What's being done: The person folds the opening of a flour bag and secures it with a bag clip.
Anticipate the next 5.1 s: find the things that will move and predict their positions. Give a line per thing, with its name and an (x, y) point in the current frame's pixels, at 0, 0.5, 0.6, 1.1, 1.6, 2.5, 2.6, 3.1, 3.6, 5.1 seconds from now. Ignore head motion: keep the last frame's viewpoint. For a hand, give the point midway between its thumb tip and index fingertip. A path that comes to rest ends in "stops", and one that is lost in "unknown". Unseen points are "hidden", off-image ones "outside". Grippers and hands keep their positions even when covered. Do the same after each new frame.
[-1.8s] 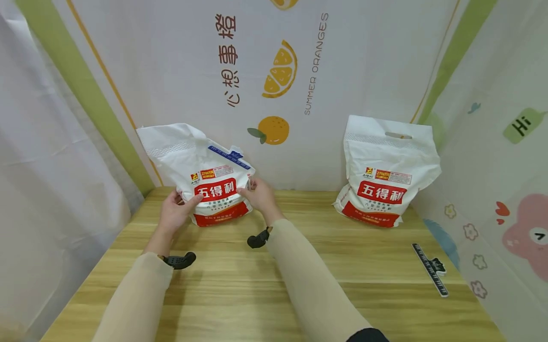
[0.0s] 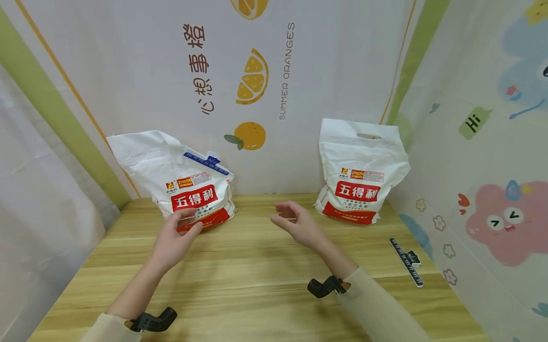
white flour bag with handle slot: (360, 173) (360, 173) (360, 173) (360, 173) (360, 173) (361, 171) (361, 171) (361, 172) (358, 174) (345, 183)
left hand: (194, 217) (230, 221) (236, 220) (276, 205) (305, 194) (335, 179) (335, 178) (335, 182) (332, 185) (322, 194)
right hand: (269, 213) (302, 213) (310, 209) (358, 191) (385, 193) (376, 185) (372, 185) (369, 189) (368, 191) (356, 200)

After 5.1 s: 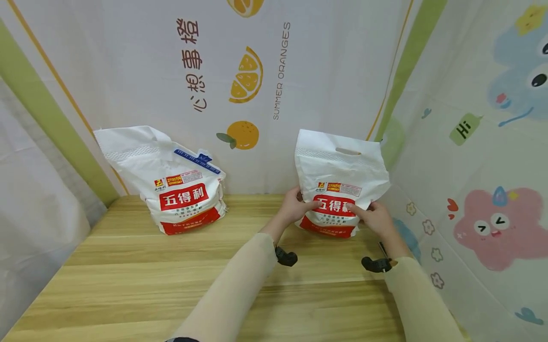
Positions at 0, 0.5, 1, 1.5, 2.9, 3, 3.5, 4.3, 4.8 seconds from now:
white flour bag with handle slot: (337, 185) (332, 187) (325, 190) (317, 193) (285, 203) (282, 205) (273, 205) (263, 208) (259, 208)
left hand: (314, 196) (308, 199) (303, 202) (293, 205) (261, 218) (259, 219) (250, 221) (239, 224) (233, 226)
right hand: (348, 203) (342, 205) (336, 208) (329, 210) (302, 218) (299, 219) (291, 220) (282, 221) (278, 223)

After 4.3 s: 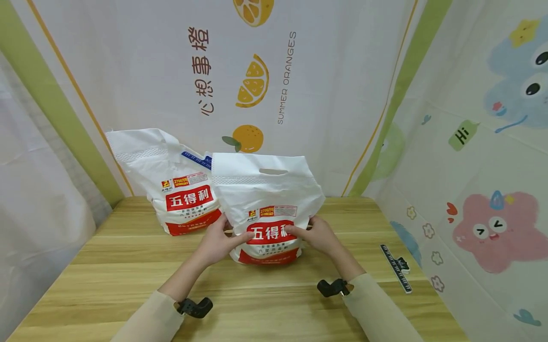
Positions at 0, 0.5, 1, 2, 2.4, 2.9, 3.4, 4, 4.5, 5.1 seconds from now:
left hand: (243, 225) (238, 226) (235, 227) (219, 222) (207, 211) (254, 172) (279, 159) (277, 159) (276, 168) (274, 181)
right hand: (285, 223) (281, 225) (279, 226) (291, 222) (310, 206) (309, 198) (301, 201) (300, 204) (304, 204) (297, 205)

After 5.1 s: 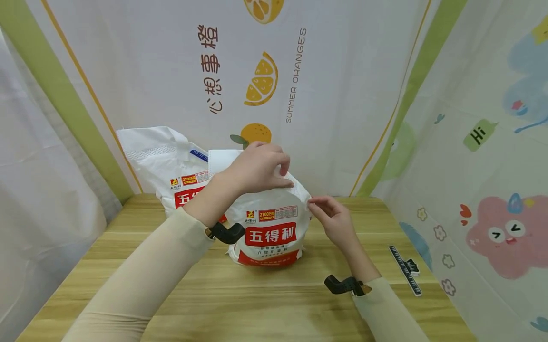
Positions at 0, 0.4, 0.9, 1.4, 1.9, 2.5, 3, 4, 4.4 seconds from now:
left hand: (283, 181) (283, 178) (279, 181) (281, 180) (279, 182) (276, 188) (271, 188) stops
right hand: (305, 204) (304, 201) (303, 205) (296, 198) (296, 201) (297, 204) (301, 209) stops

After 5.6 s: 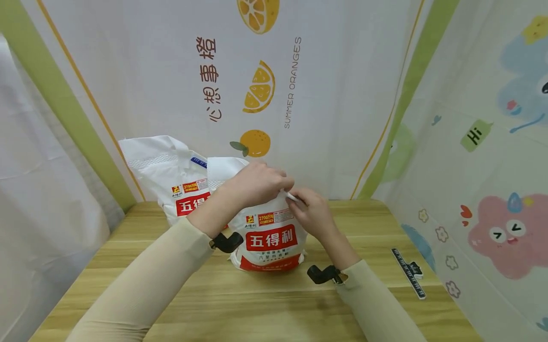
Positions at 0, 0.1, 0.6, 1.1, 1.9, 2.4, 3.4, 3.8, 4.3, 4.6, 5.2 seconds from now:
black and white bag clip: (409, 272) (409, 272) (409, 272) (409, 272) (409, 272) (409, 272) (409, 272) (409, 272) (408, 270) (407, 269) (394, 268)
right hand: (284, 201) (284, 202) (290, 204) (299, 208) (305, 213) (324, 217) (406, 240) (409, 250) (408, 264) (406, 264) (396, 265)

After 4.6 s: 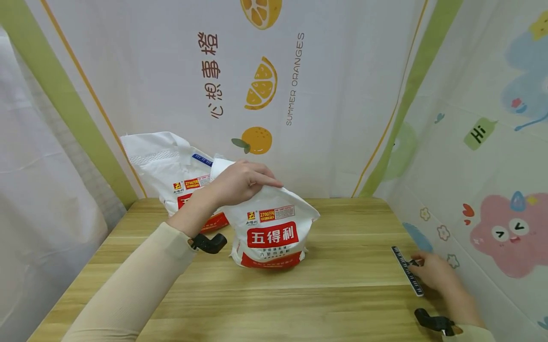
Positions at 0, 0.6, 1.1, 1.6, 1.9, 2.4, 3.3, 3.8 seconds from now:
black and white bag clip: (408, 270) (395, 269) (385, 263) (381, 247) (382, 232) (386, 218) (383, 208) (365, 199)
right hand: (408, 264) (398, 265) (388, 266) (385, 248) (389, 233) (390, 221) (388, 212) (373, 206)

